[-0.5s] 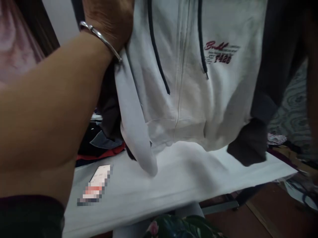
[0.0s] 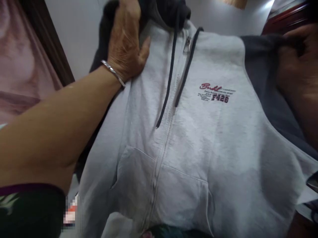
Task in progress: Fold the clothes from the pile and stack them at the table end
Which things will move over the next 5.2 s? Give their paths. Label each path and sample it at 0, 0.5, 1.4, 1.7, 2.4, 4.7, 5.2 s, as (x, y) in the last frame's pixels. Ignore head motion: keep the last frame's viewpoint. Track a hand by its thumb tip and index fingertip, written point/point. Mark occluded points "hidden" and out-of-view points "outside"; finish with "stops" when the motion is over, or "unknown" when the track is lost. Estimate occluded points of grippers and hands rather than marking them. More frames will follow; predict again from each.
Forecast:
gray zip hoodie with dark sleeves: (181, 136) (170, 154) (168, 151) (170, 154) (168, 157) (171, 155) (170, 155)
left hand: (148, 43)/(137, 1) (156, 120)/(155, 120) (134, 150)/(130, 155) unknown

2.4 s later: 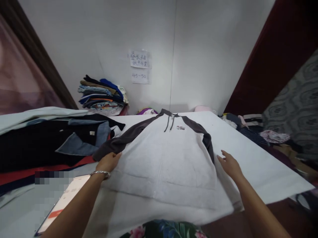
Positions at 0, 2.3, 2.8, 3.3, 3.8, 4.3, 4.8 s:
left hand: (121, 153)/(118, 160) (135, 129)/(132, 131) (134, 132)/(131, 131) (127, 144)/(125, 142) (124, 150)/(119, 154) unknown
right hand: (218, 156)/(219, 151) (177, 149)/(177, 143) (177, 149)/(177, 143) (178, 149)/(177, 143) (188, 156)/(187, 148) (209, 181)/(210, 168) (212, 186)/(208, 175)

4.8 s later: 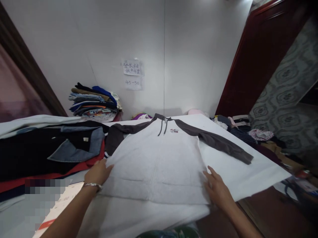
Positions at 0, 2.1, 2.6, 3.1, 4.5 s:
gray zip hoodie with dark sleeves: (157, 161) hidden (163, 161) (153, 155) (150, 159)
right hand: (205, 182)/(201, 172) (191, 121)/(188, 111) (204, 171)/(207, 161) (167, 175)/(167, 162) (180, 148)/(184, 142)

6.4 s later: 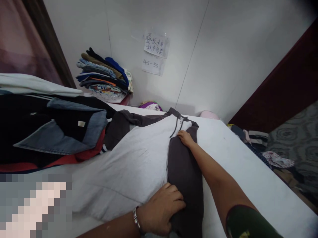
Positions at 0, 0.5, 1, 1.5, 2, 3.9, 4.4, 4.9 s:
gray zip hoodie with dark sleeves: (152, 167) (154, 168) (153, 169) (154, 170) (154, 177) hidden hidden (179, 165)
right hand: (180, 136)/(176, 136) (187, 131)/(189, 125) (192, 137)/(193, 134) (205, 213)/(200, 198) (198, 219)/(194, 202) unknown

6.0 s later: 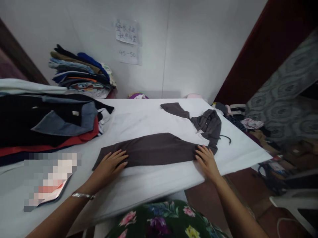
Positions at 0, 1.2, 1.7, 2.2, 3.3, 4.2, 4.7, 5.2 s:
left hand: (126, 162)/(129, 156) (134, 141)/(134, 139) (130, 139)/(131, 139) (130, 140)/(132, 139) (129, 140)/(131, 139) (127, 143)/(127, 137) (123, 143)/(122, 138) (119, 139)/(116, 137)
right hand: (197, 157)/(195, 151) (216, 143)/(214, 142) (213, 141)/(212, 141) (210, 150)/(205, 141) (200, 141)/(199, 143) (167, 152)/(165, 140) (167, 155)/(164, 144) (170, 145)/(167, 141)

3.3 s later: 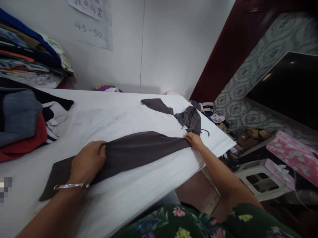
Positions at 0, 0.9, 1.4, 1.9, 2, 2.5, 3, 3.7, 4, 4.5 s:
left hand: (104, 145)/(107, 144) (101, 149)/(100, 142) (95, 151)/(91, 144) (86, 146)/(80, 143) (88, 139)/(81, 134) (95, 114)/(93, 111) (94, 114)/(90, 111) (83, 142)/(80, 142) (64, 160)/(55, 160) (67, 162)/(61, 163)
right hand: (185, 136)/(185, 138) (156, 153)/(152, 140) (154, 156)/(150, 144) (158, 145)/(154, 141) (161, 134)/(157, 132) (164, 106)/(164, 105) (157, 110)/(159, 108) (142, 139)/(139, 134) (144, 138)/(141, 134) (133, 180)/(124, 177)

